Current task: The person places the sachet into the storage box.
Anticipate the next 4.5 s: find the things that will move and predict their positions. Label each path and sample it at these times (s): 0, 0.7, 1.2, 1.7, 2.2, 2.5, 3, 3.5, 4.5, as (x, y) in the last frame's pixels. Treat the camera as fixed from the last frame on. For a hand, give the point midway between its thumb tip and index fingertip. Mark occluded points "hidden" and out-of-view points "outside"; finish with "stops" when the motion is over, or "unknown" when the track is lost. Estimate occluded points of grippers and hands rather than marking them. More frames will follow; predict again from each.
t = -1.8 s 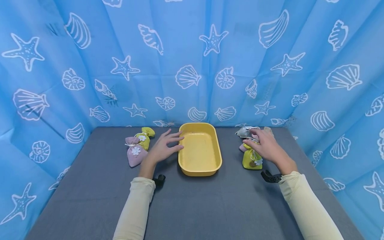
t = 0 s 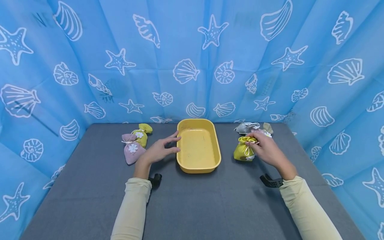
yellow drawstring sachet: (244, 151) (227, 137) (216, 129) (205, 124) (203, 125) stops
right hand: (249, 141) (235, 128) (221, 120) (211, 115) (208, 117) (207, 118) (207, 118) (219, 114) (262, 128)

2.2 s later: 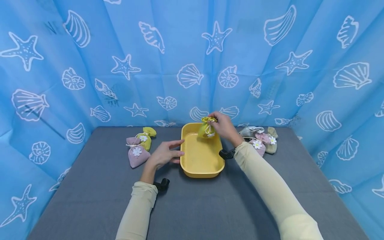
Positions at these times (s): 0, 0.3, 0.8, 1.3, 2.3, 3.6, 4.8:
pink drawstring sachet: (259, 145) (259, 145) (259, 145) (259, 145) (259, 145) (253, 148) (227, 132)
right hand: (211, 120) (211, 122) (211, 122) (222, 118) (267, 132) (260, 138) (233, 120)

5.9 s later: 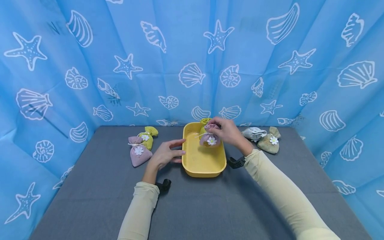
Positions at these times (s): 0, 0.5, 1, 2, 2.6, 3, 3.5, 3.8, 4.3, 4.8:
light gray drawstring sachet: (254, 134) (254, 134) (254, 134) (254, 134) (254, 134) (254, 134) (254, 134) (252, 137) (251, 138) (247, 141)
right hand: (211, 128) (209, 133) (211, 134) (250, 129) (264, 131) (262, 133) (260, 135) (261, 136) (259, 135) (256, 131)

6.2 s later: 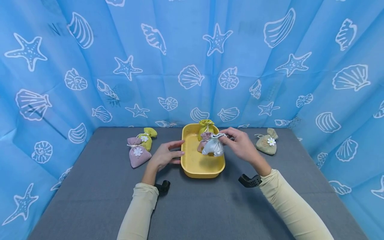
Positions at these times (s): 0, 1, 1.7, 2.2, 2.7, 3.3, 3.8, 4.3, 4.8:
light gray drawstring sachet: (213, 146) (209, 158) stops
brown drawstring sachet: (268, 143) (268, 143) (268, 143) (268, 143) (268, 143) (267, 146) (267, 149) (259, 144) (244, 133)
right hand: (222, 137) (214, 150) (225, 144) (257, 134) (273, 131) (274, 134) (271, 137) (267, 134) (251, 125)

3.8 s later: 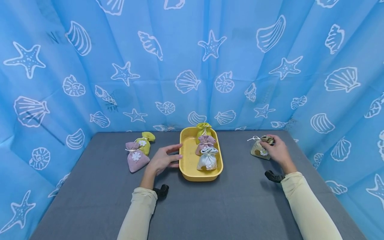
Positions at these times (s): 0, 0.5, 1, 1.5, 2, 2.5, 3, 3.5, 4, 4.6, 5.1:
brown drawstring sachet: (262, 149) (254, 144) (239, 135) (217, 125) (202, 123) (189, 127) (187, 132) (187, 136) (188, 138) (189, 135) (189, 135)
left hand: (185, 151) (186, 150) (186, 150) (186, 150) (186, 150) (185, 150) (186, 150) (186, 150) (186, 150) (183, 146) (162, 136)
right hand: (268, 138) (263, 135) (247, 127) (224, 116) (207, 114) (195, 119) (192, 126) (191, 132) (185, 126) (200, 124) (219, 144)

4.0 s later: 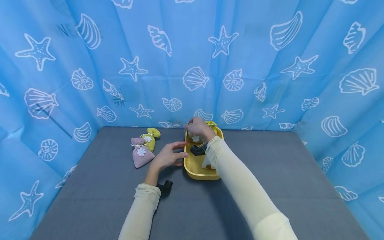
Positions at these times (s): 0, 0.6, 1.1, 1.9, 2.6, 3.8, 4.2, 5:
pink drawstring sachet: (142, 153) (142, 153) (142, 153) (142, 153) (144, 153) (167, 136) (181, 136) (202, 134)
left hand: (192, 149) (189, 144) (168, 133) (141, 130) (140, 140) (161, 129) (176, 129) (200, 127)
right hand: (191, 124) (207, 123) (226, 143) (227, 156) (228, 160) stops

